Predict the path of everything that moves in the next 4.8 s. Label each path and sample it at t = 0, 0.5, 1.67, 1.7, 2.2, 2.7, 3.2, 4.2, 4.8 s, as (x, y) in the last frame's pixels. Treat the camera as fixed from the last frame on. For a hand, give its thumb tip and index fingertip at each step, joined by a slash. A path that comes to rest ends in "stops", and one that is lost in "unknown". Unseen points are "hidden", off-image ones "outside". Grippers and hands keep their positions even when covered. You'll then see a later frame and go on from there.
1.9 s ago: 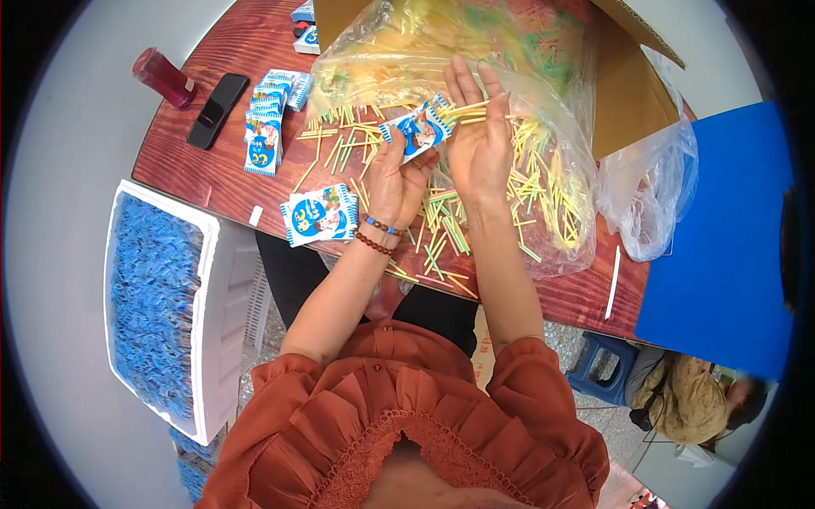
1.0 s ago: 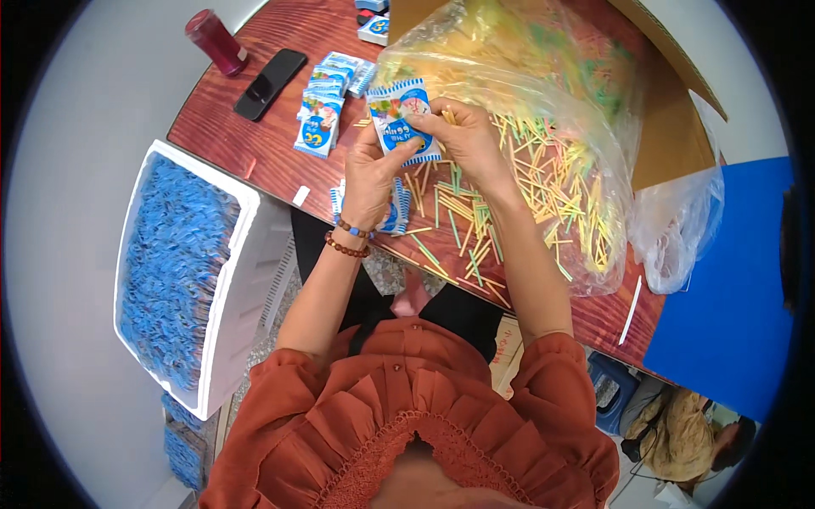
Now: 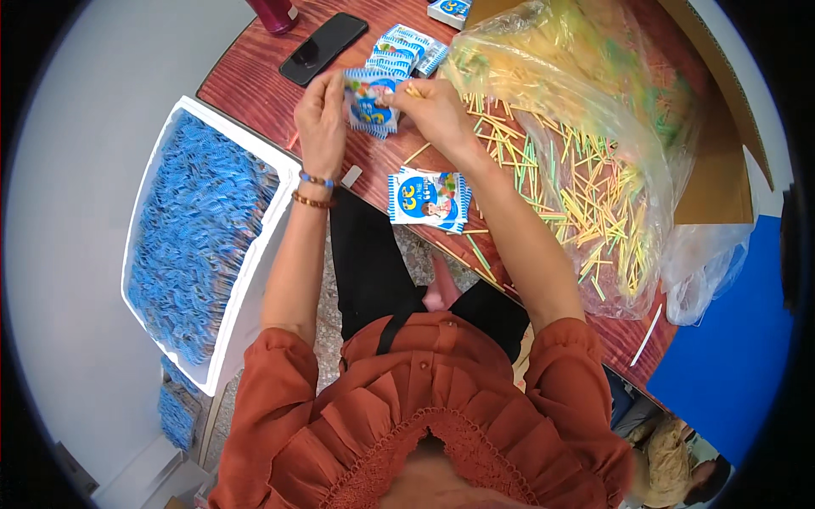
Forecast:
blue and white candy packet: (425, 199) (425, 196) (436, 171) (436, 171) (446, 157) (472, 188) (481, 180) (554, 185) (545, 170)
bunch of yellow candy straws: (414, 92) (475, 155) (492, 153) (493, 153) (536, 158) (513, 216) hidden hidden hidden
bunch of yellow candy straws: hidden hidden hidden hidden hidden hidden hidden (614, 181) (613, 161)
left hand: (340, 82)/(347, 80) (372, 110)/(349, 84) (417, 159)/(416, 153) (417, 159)/(417, 154) (406, 141)/(422, 146) (442, 156)/(455, 162) (451, 154)/(463, 161) (522, 163)/(533, 175) (513, 152)/(522, 163)
right hand: (387, 99)/(395, 111) (453, 173)/(461, 164) (458, 158)/(454, 156) (460, 158)/(455, 158) (504, 144)/(493, 140) (488, 220)/(482, 210) (570, 210)/(577, 181) (616, 171)/(612, 163) (602, 164)/(599, 163)

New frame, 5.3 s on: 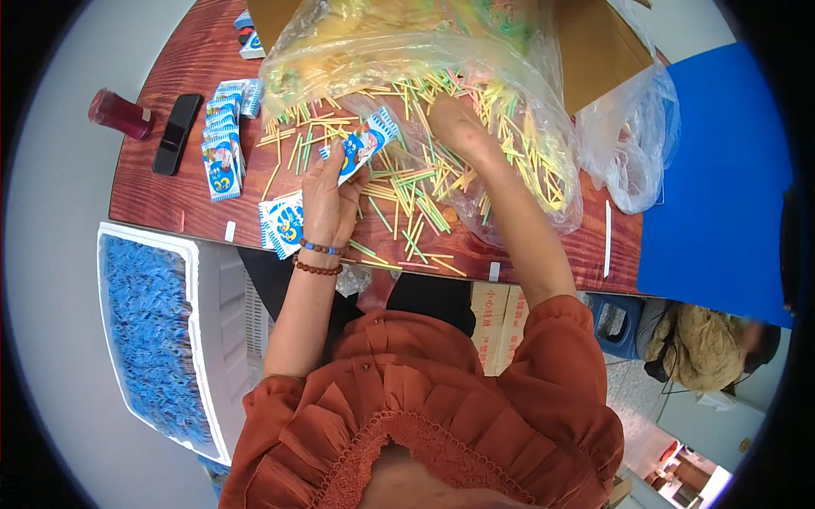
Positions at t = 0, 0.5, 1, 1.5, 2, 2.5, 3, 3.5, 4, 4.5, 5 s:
blue and white candy packet: (362, 144) (360, 146) (358, 147) (362, 145) (434, 101) (389, 97) (373, 117) (369, 127) (334, 102) (227, 168) (226, 162)
bunch of yellow candy straws: hidden hidden hidden (465, 111) (435, 146) (442, 133) (480, 90) (421, 101) hidden hidden hidden
left hand: (334, 145)/(351, 146) (334, 148)/(351, 149) (329, 151)/(346, 149) (335, 147)/(352, 147) (412, 90)/(421, 101) (369, 101)/(392, 96) (341, 117)/(365, 115) (330, 125)/(354, 121) (299, 119)/(320, 99) (219, 182)/(218, 175) (215, 176)/(208, 173)
right hand: (430, 110)/(439, 115) (449, 126)/(462, 123) (442, 123)/(457, 124) (458, 114)/(451, 111) (432, 142)/(417, 133) (461, 112)/(443, 111) (501, 81)/(485, 68) (428, 89)/(415, 81) (358, 92)/(356, 74) (234, 149)/(242, 150) (314, 198)/(316, 176)

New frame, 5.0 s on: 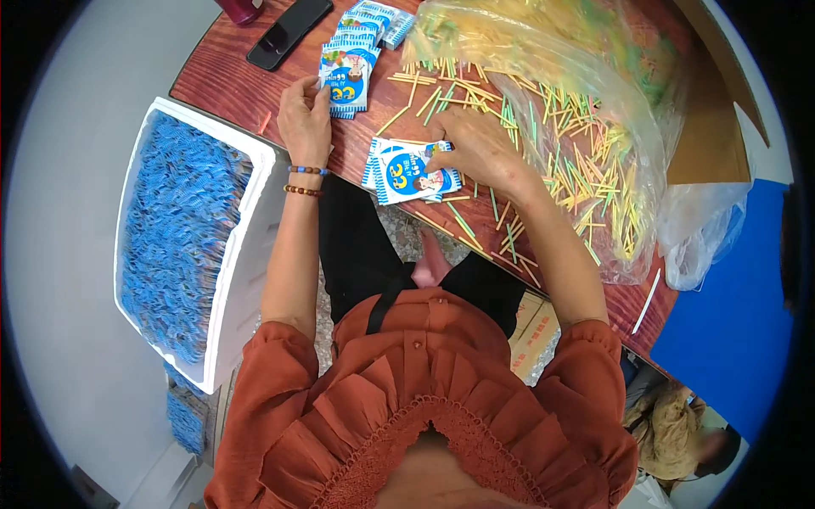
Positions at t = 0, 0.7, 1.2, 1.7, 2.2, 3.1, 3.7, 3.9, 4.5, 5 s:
blue and white candy packet: (416, 172) (419, 168) (418, 138) (411, 134) (386, 137) (374, 136) (469, 121) (491, 125) (492, 124) (498, 116)
bunch of yellow and green candy straws: hidden hidden hidden hidden hidden hidden (570, 99) (572, 108) (560, 124) (535, 104)
left hand: (327, 89)/(318, 83) (403, 162)/(387, 145) (400, 131)/(401, 123) (373, 124)/(391, 130) (353, 128)/(374, 131) (341, 128)/(362, 129) (426, 107)/(446, 116) (444, 109)/(465, 114) (455, 112)/(477, 118) (464, 101)/(488, 100)
right hand: (434, 157)/(444, 137) (433, 151)/(439, 137) (443, 129)/(442, 129) (467, 119)/(459, 113) (450, 100)/(438, 101) (457, 74)/(464, 75) (557, 93)/(519, 86) (556, 104)/(519, 81) (539, 115)/(525, 80) (540, 110)/(525, 71)

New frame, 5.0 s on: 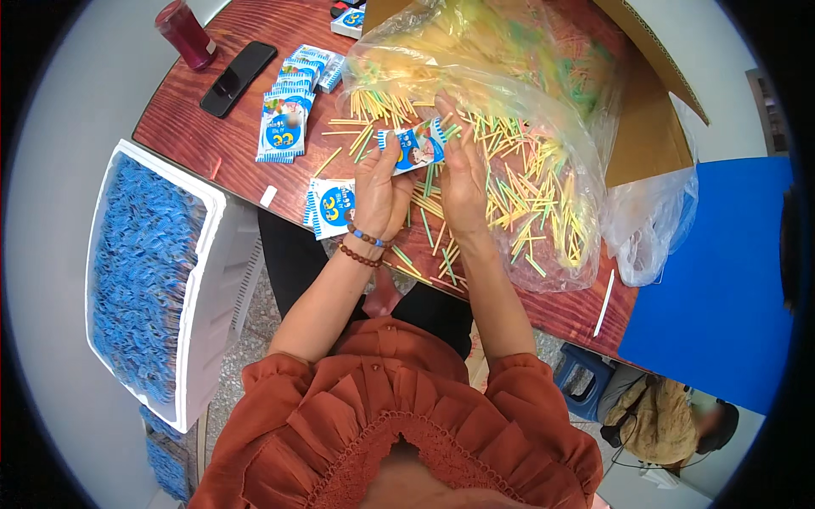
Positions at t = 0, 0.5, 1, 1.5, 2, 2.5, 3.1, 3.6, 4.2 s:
blue and white candy packet: (414, 146) (409, 125) (341, 114) (277, 139) (284, 142) stops
blue and white candy packet: (335, 206) (335, 206) (335, 206) (335, 206) (334, 205) (345, 205) (346, 176) (333, 173) (333, 169)
left hand: (389, 136)/(413, 132) (381, 125)/(402, 113) (325, 121)/(344, 100) (255, 170)/(253, 158) (333, 202)/(309, 181) (331, 192)/(315, 180) (319, 160)/(316, 149) (316, 162)/(316, 155) (292, 160)/(314, 159)
right hand: (453, 135)/(442, 100) (494, 128)/(478, 93) (386, 114)/(386, 118) (301, 114)/(310, 130) (493, 159)/(502, 148) (364, 173)/(373, 168) (376, 148)/(371, 139) (359, 158)/(359, 162) (366, 178)/(363, 165)

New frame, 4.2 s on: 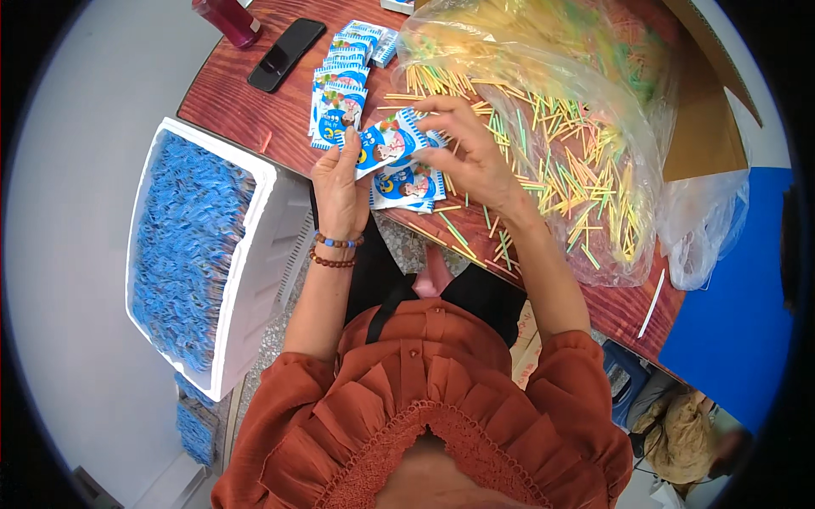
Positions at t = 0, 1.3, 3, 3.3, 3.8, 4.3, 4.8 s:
blue and white candy packet: (392, 140) (353, 150) (450, 138) (431, 131) (398, 136) (403, 145) (386, 137)
blue and white candy packet: hidden (414, 137) (386, 145) stops
left hand: (346, 134)/(369, 133) (333, 144)/(351, 141) (411, 126)/(432, 132) (395, 124)/(418, 122) (367, 135)/(383, 127) (376, 138)/(391, 129) (364, 135)/(377, 124)
right hand: (424, 154)/(420, 140) (463, 87)/(468, 97) (503, 108)/(477, 74) (503, 112)/(489, 79) (475, 137)/(490, 139) (486, 108)/(487, 96) (445, 108)/(442, 87)

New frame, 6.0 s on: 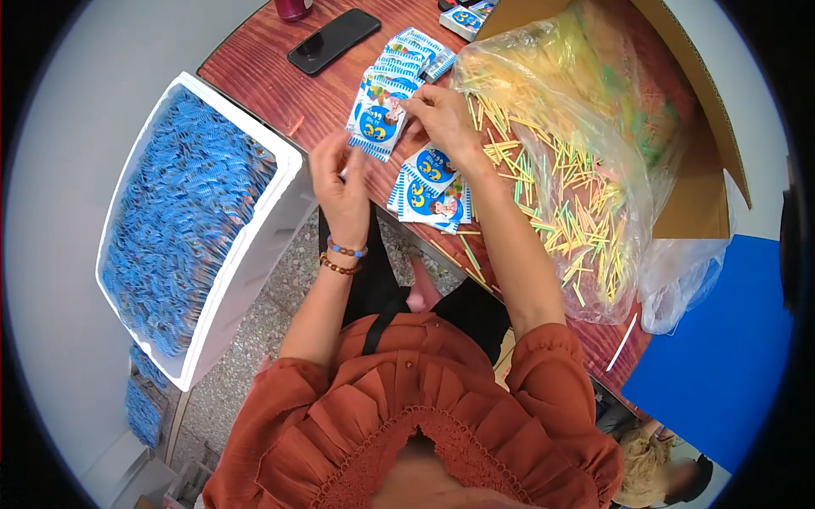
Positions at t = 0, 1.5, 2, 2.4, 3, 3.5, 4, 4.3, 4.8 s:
blue and white candy packet: (433, 165) (459, 175) (461, 183) (463, 180) (428, 177) (431, 172) (457, 160) (498, 163) (530, 186)
bunch of yellow and green candy straws: hidden hidden hidden hidden hidden hidden (560, 153) (571, 175) (619, 204)
left hand: (345, 149)/(338, 134) (443, 165)/(441, 160) (437, 167)/(446, 167) (428, 161)/(444, 172) (399, 164)/(408, 166) (398, 159)/(409, 160) (425, 154)/(436, 159) (469, 151)/(478, 163) (503, 172)/(507, 186)
right hand: (403, 105)/(408, 115) (477, 178)/(475, 174) (478, 183)/(473, 190) (480, 203)/(484, 186) (486, 102)/(502, 99) (512, 110)/(507, 110) (558, 145)/(546, 152) (577, 168)/(567, 161) (623, 199)/(611, 184)

